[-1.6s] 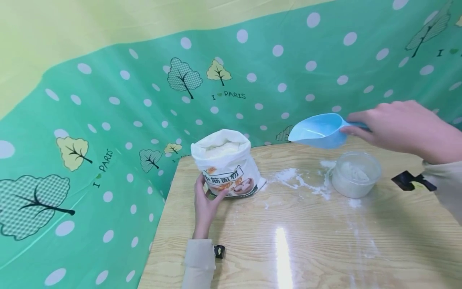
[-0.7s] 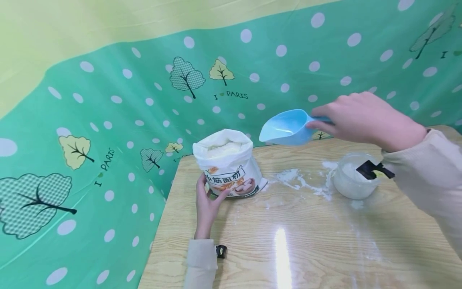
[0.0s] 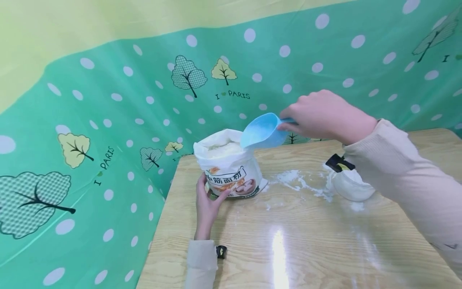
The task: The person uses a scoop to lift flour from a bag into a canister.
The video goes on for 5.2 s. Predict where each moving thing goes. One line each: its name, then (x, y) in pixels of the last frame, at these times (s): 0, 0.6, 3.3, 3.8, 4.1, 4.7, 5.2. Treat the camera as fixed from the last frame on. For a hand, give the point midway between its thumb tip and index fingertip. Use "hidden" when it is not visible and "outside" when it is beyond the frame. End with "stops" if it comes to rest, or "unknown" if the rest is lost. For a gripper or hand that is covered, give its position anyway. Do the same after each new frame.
light blue plastic scoop: (265, 132) (257, 139) hidden hidden hidden (222, 151) (226, 149)
right hand: (286, 131) (268, 136) (222, 158) (218, 155) (219, 154) (227, 157) (231, 155)

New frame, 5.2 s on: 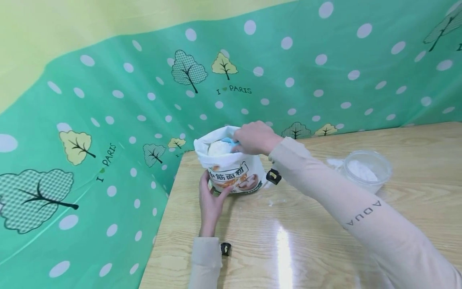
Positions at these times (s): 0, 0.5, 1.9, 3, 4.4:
light blue plastic scoop: (227, 145) (230, 142) (234, 139) (239, 136) (249, 131)
right hand: (232, 152) (236, 146) (243, 143) (251, 138) (263, 129)

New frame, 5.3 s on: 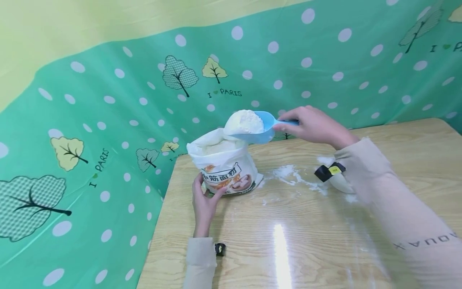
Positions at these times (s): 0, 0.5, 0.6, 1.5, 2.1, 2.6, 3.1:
light blue plastic scoop: (256, 128) (266, 125) (268, 124) (294, 121) (314, 122) (330, 123) (348, 128)
right hand: (272, 127) (284, 127) (287, 126) (315, 123) (339, 123) (357, 125) (379, 129)

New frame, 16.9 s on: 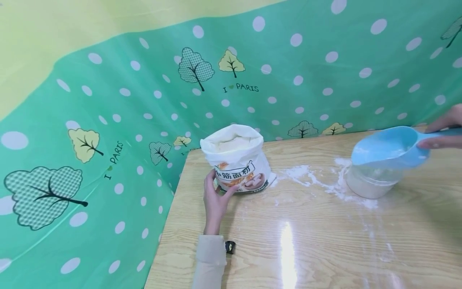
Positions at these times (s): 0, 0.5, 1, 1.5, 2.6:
light blue plastic scoop: hidden (358, 141) (325, 134) (291, 129) (263, 130)

